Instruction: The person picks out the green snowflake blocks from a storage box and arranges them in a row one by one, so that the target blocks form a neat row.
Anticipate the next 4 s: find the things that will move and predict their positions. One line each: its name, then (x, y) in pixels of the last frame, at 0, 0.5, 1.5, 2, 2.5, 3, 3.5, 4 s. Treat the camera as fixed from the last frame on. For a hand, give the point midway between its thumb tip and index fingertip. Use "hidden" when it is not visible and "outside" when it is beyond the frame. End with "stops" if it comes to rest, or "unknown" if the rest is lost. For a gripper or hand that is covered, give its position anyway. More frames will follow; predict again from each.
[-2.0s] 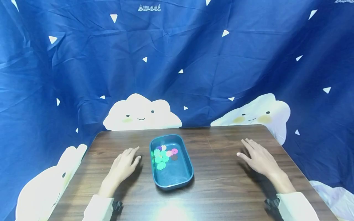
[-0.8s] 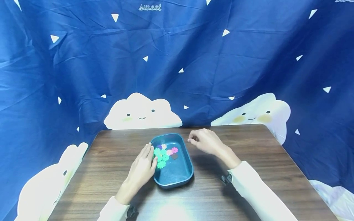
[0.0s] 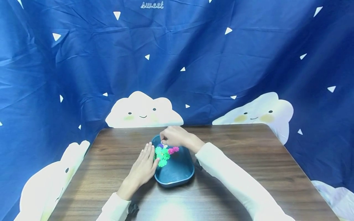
green snowflake block: (159, 150) (159, 150) (159, 150) (158, 150) (159, 150) (159, 148) (161, 144) (170, 140)
right hand: (167, 142) (162, 145) (160, 146) (160, 147) (161, 148) (162, 149) (165, 145) (172, 141)

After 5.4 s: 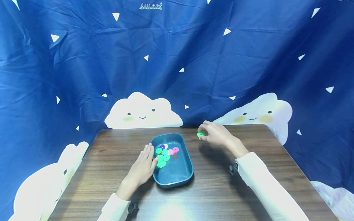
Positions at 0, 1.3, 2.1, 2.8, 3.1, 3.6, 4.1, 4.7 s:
green snowflake block: (200, 134) (209, 143) (207, 145) stops
right hand: (202, 135) (211, 143) (210, 145) (210, 140) (202, 136) (177, 137) (163, 143) (163, 150)

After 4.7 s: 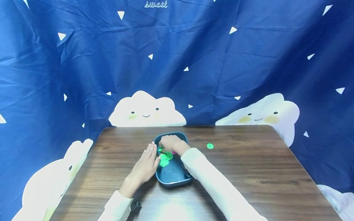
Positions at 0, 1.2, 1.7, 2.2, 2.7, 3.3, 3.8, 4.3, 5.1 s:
green snowflake block: (160, 149) (161, 149) (162, 146) (165, 140) (175, 135) (188, 133) (201, 133) (213, 134) (221, 141)
right hand: (166, 149) (166, 149) (166, 146) (169, 141) (178, 136) (191, 134) (204, 134) (216, 135) (224, 141)

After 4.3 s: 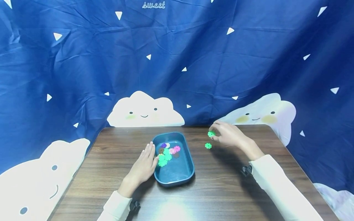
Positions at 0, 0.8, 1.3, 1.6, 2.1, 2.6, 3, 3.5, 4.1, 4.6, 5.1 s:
green snowflake block: (211, 134) (219, 140) (217, 144) stops
right hand: (214, 135) (222, 141) (222, 144) (221, 145) (220, 146) (220, 142) (210, 135) (193, 136) (178, 139) (170, 141) (167, 147)

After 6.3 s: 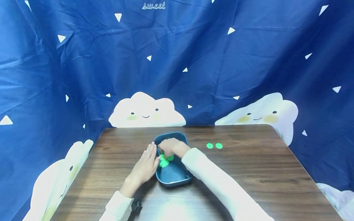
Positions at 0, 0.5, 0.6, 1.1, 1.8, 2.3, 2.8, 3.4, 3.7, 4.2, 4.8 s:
green snowflake block: (163, 157) (163, 154) (163, 153) (165, 150) (174, 141) (187, 136) (201, 135) (217, 137) (223, 139) (228, 142) (227, 145)
right hand: (168, 156) (167, 154) (166, 153) (170, 149) (178, 142) (189, 137) (203, 137) (221, 138) (227, 139) (231, 142) (230, 146)

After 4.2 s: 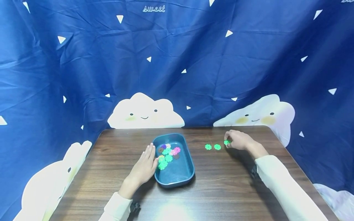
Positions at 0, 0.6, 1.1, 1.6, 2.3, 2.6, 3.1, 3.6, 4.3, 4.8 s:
right hand: (230, 143) (228, 146) (229, 146) (229, 143) (207, 141) (194, 141) (180, 144) (172, 145) (165, 155) (165, 158)

